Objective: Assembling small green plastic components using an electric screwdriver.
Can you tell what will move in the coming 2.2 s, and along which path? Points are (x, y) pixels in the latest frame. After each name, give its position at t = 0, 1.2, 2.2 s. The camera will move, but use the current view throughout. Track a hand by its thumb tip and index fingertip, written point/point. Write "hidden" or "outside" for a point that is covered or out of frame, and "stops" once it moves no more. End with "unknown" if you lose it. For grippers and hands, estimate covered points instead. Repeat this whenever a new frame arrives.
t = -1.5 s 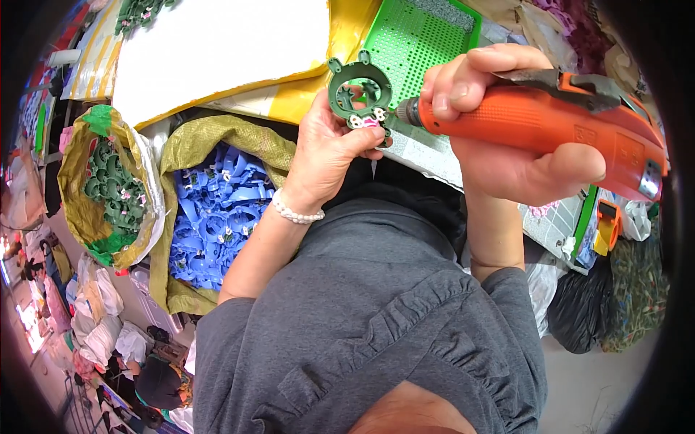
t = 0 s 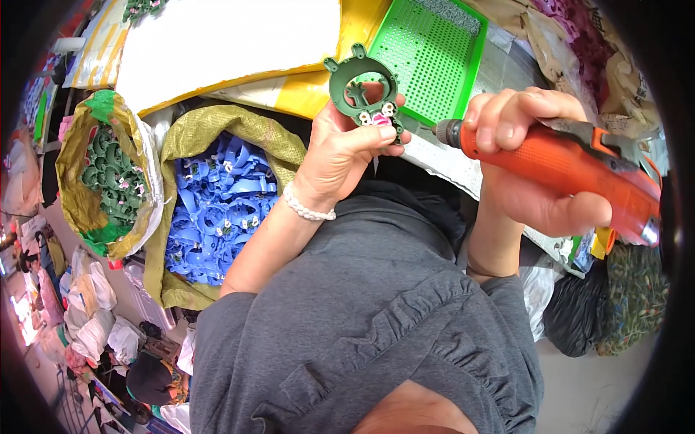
orange electric screwdriver: (559, 165) (532, 86) (498, 68)
green plastic ring-shaped toy component: (366, 95) (339, 98) hidden
left hand: (393, 125)/(383, 86) (358, 115)/(353, 81) unknown
right hand: (606, 244)/(542, 95) (533, 90)/(465, 45) (486, 64)/(440, 42)

